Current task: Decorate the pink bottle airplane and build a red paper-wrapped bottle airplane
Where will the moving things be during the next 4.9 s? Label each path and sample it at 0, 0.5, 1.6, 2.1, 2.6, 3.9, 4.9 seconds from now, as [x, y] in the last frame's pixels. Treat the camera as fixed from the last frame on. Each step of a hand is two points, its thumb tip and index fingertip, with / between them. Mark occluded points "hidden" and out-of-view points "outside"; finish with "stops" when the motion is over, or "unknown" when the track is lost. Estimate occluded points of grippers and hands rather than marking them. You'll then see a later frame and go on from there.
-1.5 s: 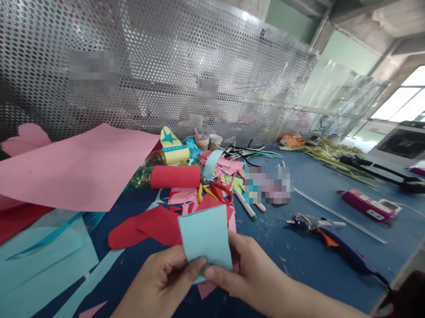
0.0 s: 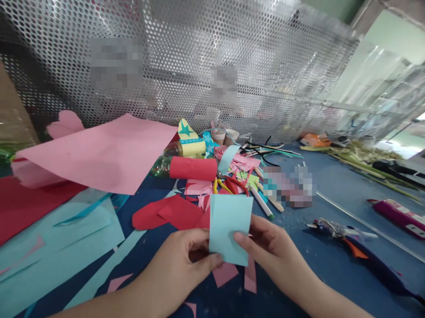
folded light blue paper: [230, 228] [233, 232] [222, 208] [226, 203] [218, 212] [226, 245] [214, 248]
left hand: [227, 259]/[237, 245] [224, 261]/[242, 249] [229, 242]/[237, 241] [221, 232]/[224, 238] [226, 237]/[230, 231] [231, 237]/[226, 272] [198, 182]/[207, 197]
right hand: [231, 235]/[225, 236] [231, 236]/[230, 241] [229, 239]/[239, 250] [234, 227]/[240, 243] [226, 243]/[230, 250] [244, 226]/[239, 225] [257, 232]/[245, 219]

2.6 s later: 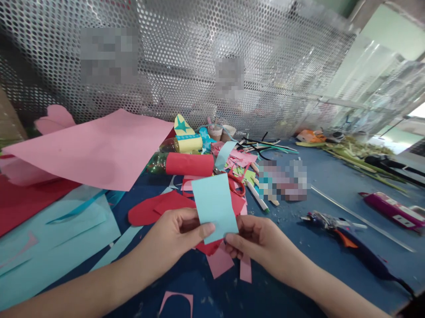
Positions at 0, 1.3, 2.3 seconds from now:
folded light blue paper: [214, 208] [222, 239] [210, 242]
left hand: [221, 232]/[226, 226] [226, 231]/[222, 265] [194, 178]/[203, 193]
right hand: [222, 237]/[226, 244] [239, 220]/[235, 219] [253, 226]/[241, 213]

